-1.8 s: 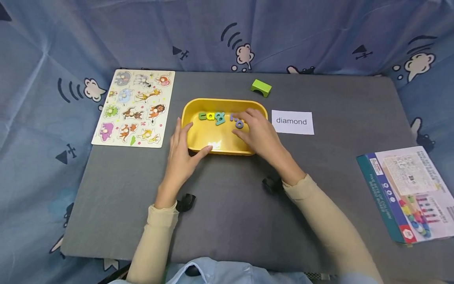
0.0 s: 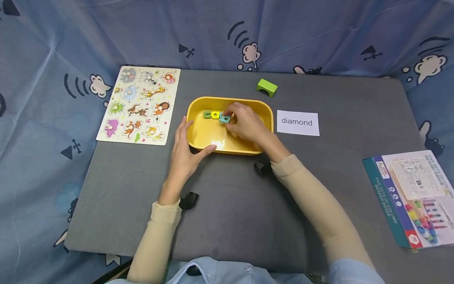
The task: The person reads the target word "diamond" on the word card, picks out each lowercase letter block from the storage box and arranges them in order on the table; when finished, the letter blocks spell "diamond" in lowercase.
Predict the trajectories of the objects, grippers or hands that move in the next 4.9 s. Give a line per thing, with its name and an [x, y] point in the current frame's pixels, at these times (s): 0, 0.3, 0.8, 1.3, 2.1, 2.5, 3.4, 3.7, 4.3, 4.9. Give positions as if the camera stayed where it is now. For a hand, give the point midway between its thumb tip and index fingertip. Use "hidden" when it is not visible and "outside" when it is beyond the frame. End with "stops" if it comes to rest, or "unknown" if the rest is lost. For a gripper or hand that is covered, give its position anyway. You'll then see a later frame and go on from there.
teal letter d block: [225, 119] [230, 120] [240, 125] [255, 129] [283, 142] [282, 145] [278, 145] stops
right hand: [232, 121] [236, 122] [245, 127] [260, 132] [291, 142] [289, 145] [287, 146] [287, 137] [263, 124] [257, 121]

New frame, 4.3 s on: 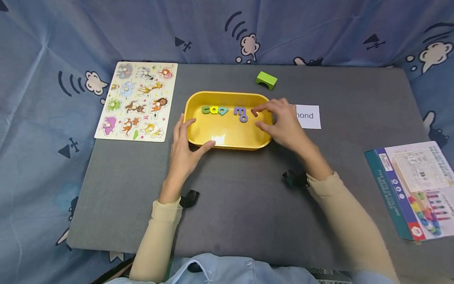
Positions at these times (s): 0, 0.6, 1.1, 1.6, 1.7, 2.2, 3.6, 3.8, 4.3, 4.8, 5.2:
dark red letter i block: [254, 113] [254, 114] [254, 113] [253, 115] [253, 115] [254, 113] [288, 140] stops
right hand: [263, 118] [257, 115] [258, 115] [259, 117] [258, 118] [259, 116] [295, 140] stops

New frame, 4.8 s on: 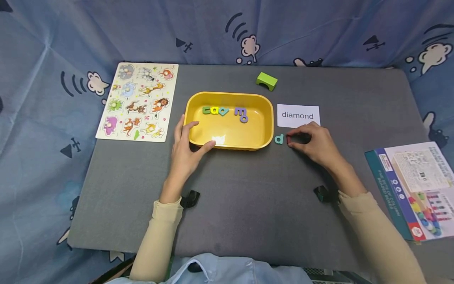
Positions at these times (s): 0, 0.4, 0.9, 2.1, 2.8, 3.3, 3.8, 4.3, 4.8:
yellow letter a block: [215, 110] [215, 110] [215, 110] [215, 110] [215, 111] [216, 113] [215, 113] [216, 122] [234, 122]
right hand: [296, 140] [294, 140] [293, 125] [229, 117] [220, 115] [222, 115] [223, 115] [223, 123] [241, 124]

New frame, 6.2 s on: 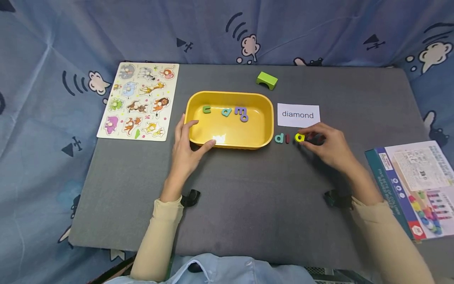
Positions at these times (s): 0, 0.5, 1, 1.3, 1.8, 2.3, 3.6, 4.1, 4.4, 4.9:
right hand: [307, 139] [304, 141] [303, 140] [302, 140] [300, 137] [281, 122] [245, 115] stops

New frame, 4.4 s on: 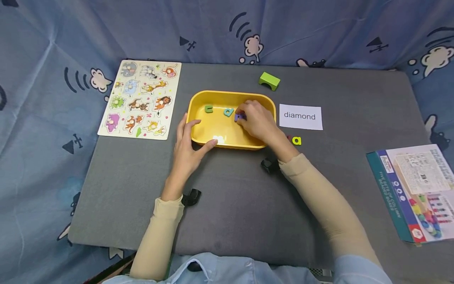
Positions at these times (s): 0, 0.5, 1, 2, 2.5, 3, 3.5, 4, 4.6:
purple letter m block: [240, 118] [244, 117] [276, 117] [312, 136] [310, 140] stops
right hand: [244, 118] [248, 119] [279, 119] [316, 137] [314, 141] [313, 142] [310, 138] [281, 125] [257, 126]

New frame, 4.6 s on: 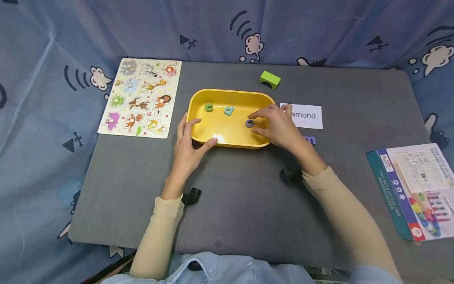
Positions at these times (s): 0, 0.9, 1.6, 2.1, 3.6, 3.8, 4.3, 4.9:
purple letter o block: [250, 123] [250, 123] [249, 124] [250, 120] [327, 140] [323, 141] stops
right hand: [257, 125] [256, 124] [255, 126] [256, 121] [334, 140] [329, 141] stops

